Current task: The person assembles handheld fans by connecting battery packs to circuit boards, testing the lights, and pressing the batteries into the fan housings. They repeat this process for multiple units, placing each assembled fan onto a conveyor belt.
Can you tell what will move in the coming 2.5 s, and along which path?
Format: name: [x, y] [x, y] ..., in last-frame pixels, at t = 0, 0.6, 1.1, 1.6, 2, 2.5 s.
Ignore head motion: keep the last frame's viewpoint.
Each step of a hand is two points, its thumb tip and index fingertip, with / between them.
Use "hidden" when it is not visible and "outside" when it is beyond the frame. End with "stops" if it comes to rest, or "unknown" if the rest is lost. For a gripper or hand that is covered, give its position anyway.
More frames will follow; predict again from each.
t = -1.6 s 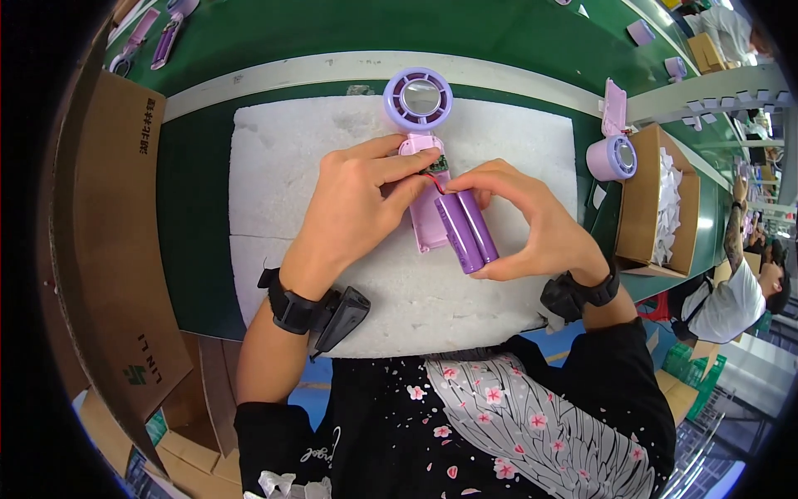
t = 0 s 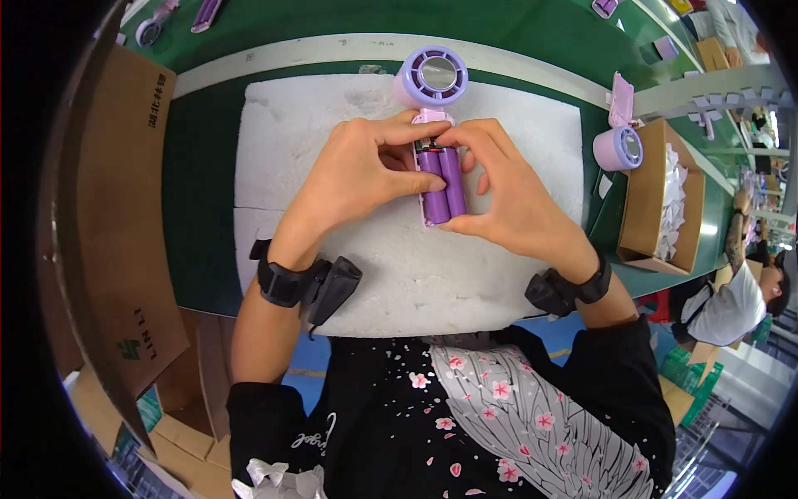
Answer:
purple handheld fan with open housing: [434, 125] [447, 136] [433, 143] outside stops
purple two-cell battery pack: [441, 185] [453, 202] [433, 211] outside stops
purple handheld fan with empty housing: [157, 21] [157, 21] [157, 21] [157, 21] [186, 0] [206, 0]
left hand: [432, 184]/[443, 126] [427, 178]/[437, 126] [446, 190]/[460, 135] [346, 96]/[327, 52] [212, 22]/[175, 15] [208, 14]/[180, 16]
right hand: [448, 222]/[442, 138] [438, 197]/[431, 147] [457, 223]/[454, 169] [550, 90]/[576, 54] [589, 142]/[610, 116] [587, 156]/[609, 129]

